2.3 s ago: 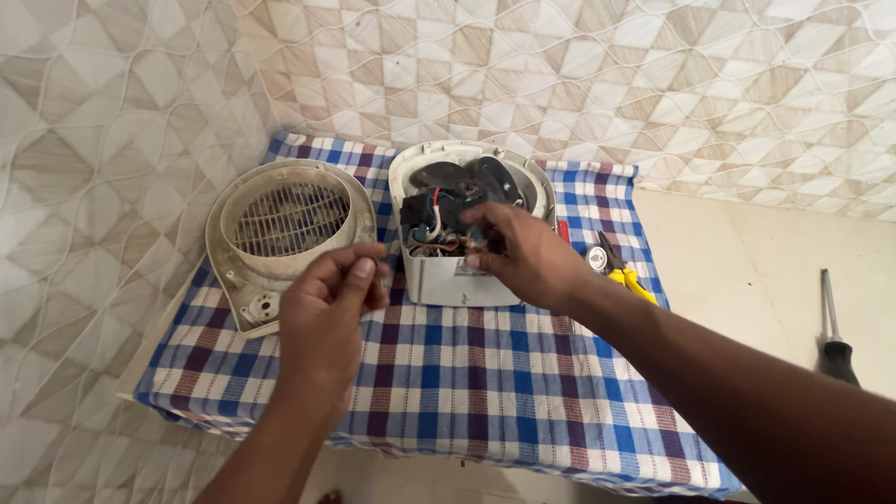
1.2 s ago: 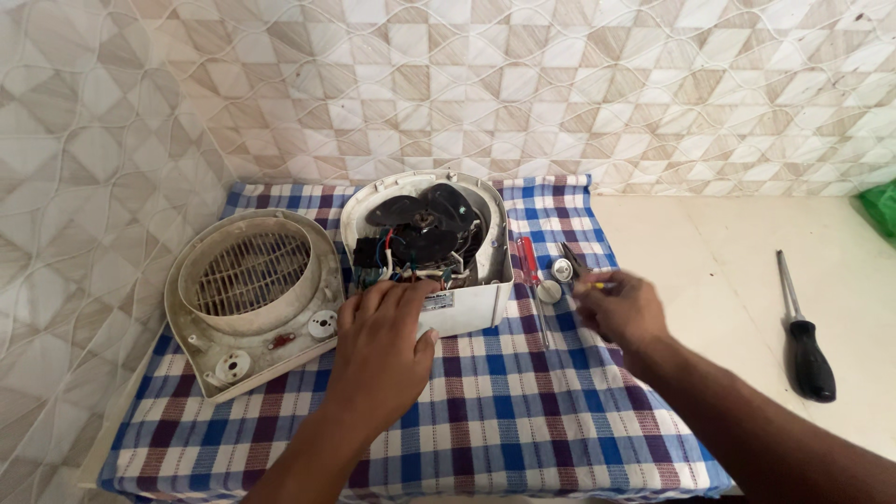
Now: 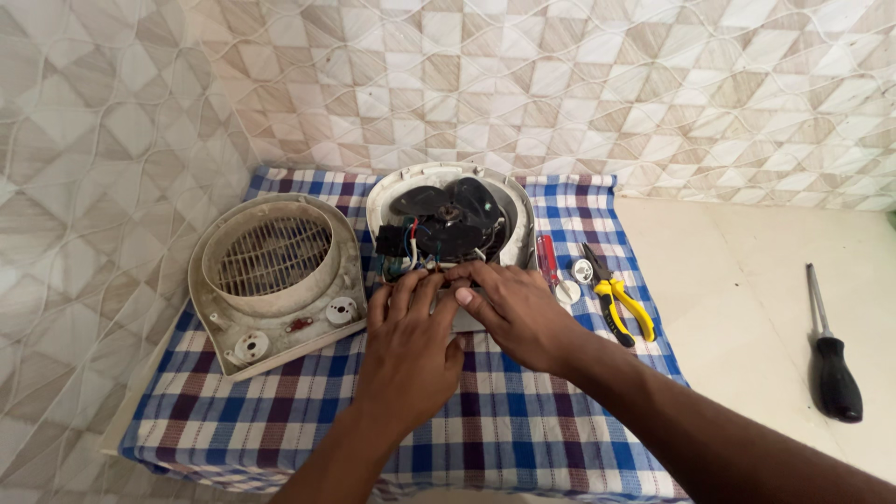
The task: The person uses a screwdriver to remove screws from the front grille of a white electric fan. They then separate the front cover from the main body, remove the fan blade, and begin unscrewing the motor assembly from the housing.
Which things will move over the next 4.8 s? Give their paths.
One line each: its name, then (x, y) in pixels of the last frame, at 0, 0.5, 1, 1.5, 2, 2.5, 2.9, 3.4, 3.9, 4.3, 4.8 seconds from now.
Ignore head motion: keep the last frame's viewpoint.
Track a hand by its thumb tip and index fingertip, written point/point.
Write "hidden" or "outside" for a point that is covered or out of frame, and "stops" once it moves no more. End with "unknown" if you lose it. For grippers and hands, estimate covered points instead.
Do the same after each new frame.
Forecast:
white front grille cover: (274, 279) (274, 279) (279, 273) (281, 238) (290, 227) stops
white fan housing with motor: (451, 241) (451, 241) (456, 250) (454, 250) (449, 252) (436, 261) (450, 280) (444, 285) stops
black three-blade fan propeller: (451, 214) (451, 214) (451, 214) (451, 214) (451, 214) (451, 214) (451, 214) (451, 214) (461, 290) stops
left hand: (456, 341)/(453, 291) (401, 293)/(403, 258) (320, 325)/(345, 342) (291, 293)/(304, 310) (376, 266)/(363, 282) (414, 304)/(383, 298) (358, 293)/(359, 272) (391, 268)/(382, 232) (411, 276)/(406, 255) (409, 275)/(402, 261) (401, 277)/(397, 254)
right hand: (460, 291)/(453, 278) (514, 241)/(512, 226) (518, 252)/(517, 262) (518, 257)/(508, 273) (504, 251)/(502, 270) (476, 301)/(452, 329) (580, 292)/(565, 298) (495, 304)/(500, 304) (488, 314)/(491, 326) (508, 288)/(521, 282) (516, 295)/(515, 277)

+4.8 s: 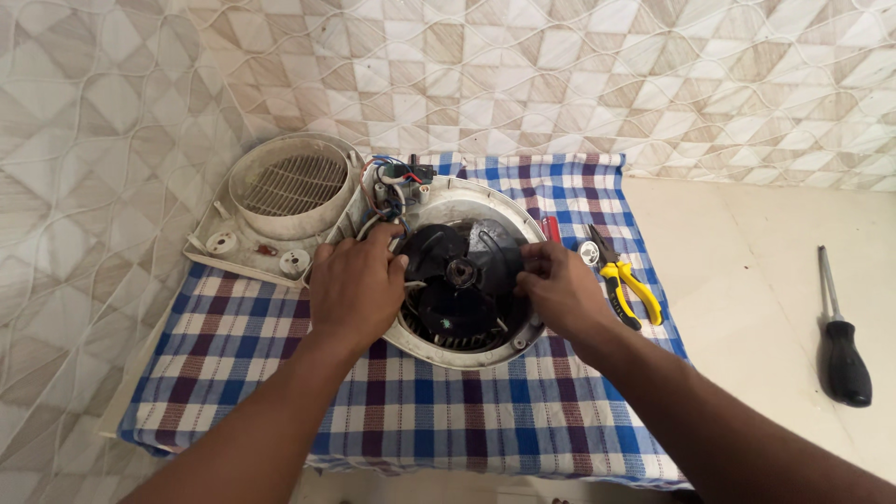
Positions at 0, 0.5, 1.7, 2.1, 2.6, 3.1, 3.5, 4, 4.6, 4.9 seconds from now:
black three-blade fan propeller: (461, 272) (463, 270) (460, 250) (453, 232) (432, 200) (424, 181) (499, 178) (554, 147) (579, 144) (586, 139)
left hand: (404, 259)/(399, 234) (399, 250)/(396, 228) (420, 249)/(416, 235) (411, 233)/(399, 235) (384, 205)/(384, 232) (366, 186)/(385, 212) (440, 185)/(456, 201) (545, 151)/(551, 157) (578, 122)/(588, 142) (568, 80)/(579, 148)
right hand: (522, 277)/(521, 259) (523, 278)/(509, 257) (532, 261)/(518, 242) (530, 270)/(521, 244) (519, 277)/(505, 264) (529, 240)/(518, 236) (556, 179)/(541, 186) (639, 145)/(615, 136) (659, 141)/(645, 118) (674, 128)/(651, 115)

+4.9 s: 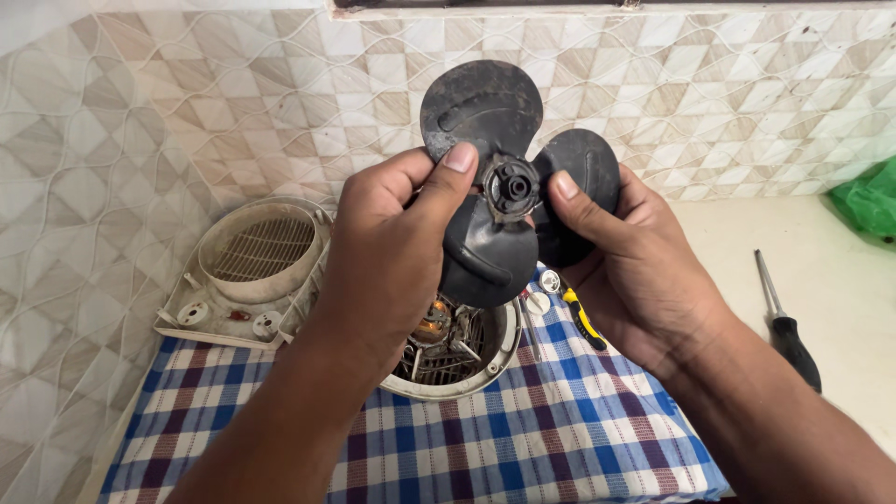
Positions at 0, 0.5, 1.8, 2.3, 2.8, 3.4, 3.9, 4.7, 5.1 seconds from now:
black three-blade fan propeller: (512, 186) (518, 191) (492, 206) (486, 226) (475, 242) (473, 222) (472, 196) (440, 297) (432, 303)
left hand: (464, 150)/(486, 201) (461, 157)/(492, 173) (415, 223)/(428, 220) (435, 243)/(441, 254) (419, 243)/(427, 243) (492, 234)/(482, 231) (483, 208)/(476, 212) (423, 302)/(390, 269) (407, 330)/(374, 278)
right hand: (563, 176)/(549, 165) (580, 182)/(557, 193) (557, 212)/(539, 213) (549, 224)/(529, 230) (525, 245)/(513, 248) (525, 208)/(511, 195) (542, 170)/(526, 126) (490, 299)/(486, 296) (480, 310)/(478, 308)

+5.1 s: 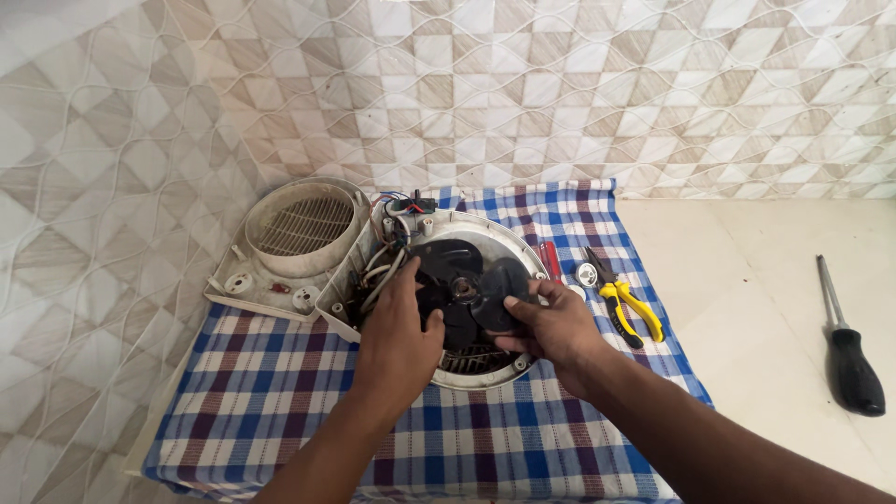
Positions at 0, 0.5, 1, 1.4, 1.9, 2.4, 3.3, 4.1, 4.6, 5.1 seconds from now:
black three-blade fan propeller: (463, 290) (462, 285) (303, 212) (285, 237) (305, 246) stops
red-handled screwdriver: (552, 265) (552, 265) (552, 265) (552, 265) (552, 265) (552, 265) (552, 265) (558, 319) stops
left hand: (439, 314)/(409, 261) (427, 297)/(398, 259) (285, 233)/(279, 226) (275, 244)/(272, 243) (288, 260)/(270, 264) (415, 296)/(413, 260) (453, 337)/(440, 296) (453, 335)/(439, 296) (454, 334)/(441, 296) (461, 321)/(436, 284)
right hand: (512, 299)/(509, 297) (514, 289)/(504, 288) (515, 252)/(489, 265) (506, 260)/(492, 264) (561, 293)/(552, 289) (583, 342)/(583, 335) (576, 336)/(577, 346) (570, 345)/(583, 356) (568, 351)/(583, 355) (565, 354)/(582, 350)

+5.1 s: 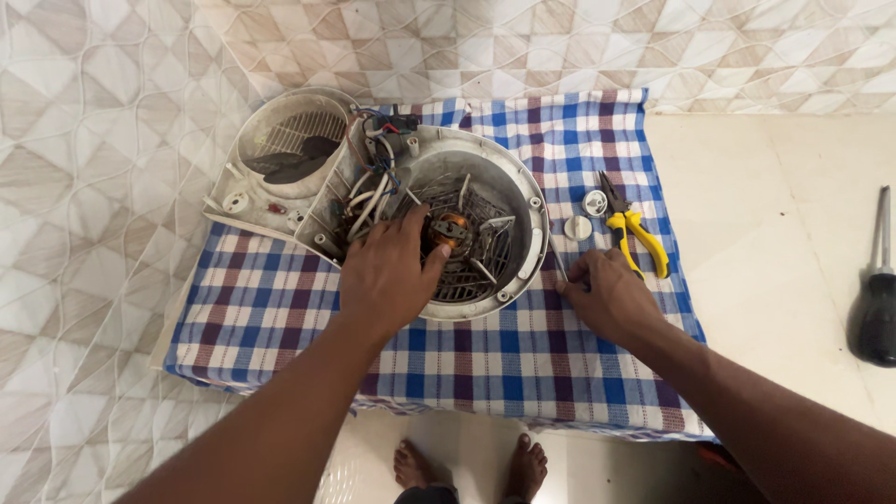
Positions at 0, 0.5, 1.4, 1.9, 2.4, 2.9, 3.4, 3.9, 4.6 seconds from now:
red-handled screwdriver: (556, 255) (556, 260) (556, 258) (552, 173) (499, 162) (468, 180) (442, 205) (458, 206) (481, 198)
left hand: (445, 250)/(421, 209) (423, 179)/(412, 151) (421, 214)/(410, 163) (441, 257)/(430, 229) (505, 200)/(489, 172) (499, 208)/(491, 203) (470, 222)/(454, 217) (482, 229)/(464, 223) (507, 231)/(481, 208)
right hand: (559, 285)/(580, 281) (557, 287)/(580, 284) (561, 290)/(576, 289) (572, 250)/(566, 259) (512, 262)/(519, 263) (516, 278)/(513, 260) (524, 288)/(515, 278) (523, 292)/(513, 284) (494, 171)/(492, 172)

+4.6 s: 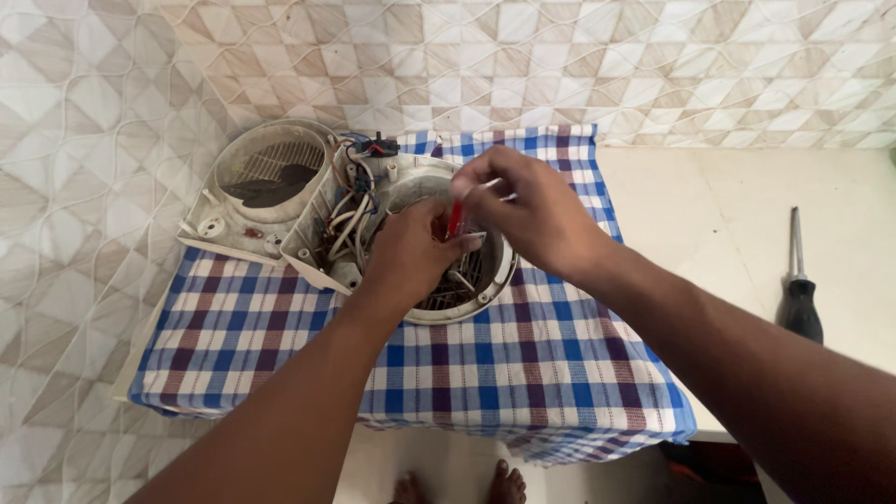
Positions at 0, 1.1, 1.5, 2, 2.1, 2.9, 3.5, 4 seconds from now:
left hand: (481, 244)/(456, 226) (421, 281)/(424, 237) stops
right hand: (468, 187)/(467, 190) (446, 226)/(442, 220) (428, 202)/(479, 209) (438, 228)/(452, 218) (427, 216)/(452, 219) (453, 222)/(491, 226) (439, 242)/(452, 222) (457, 234)/(483, 222)

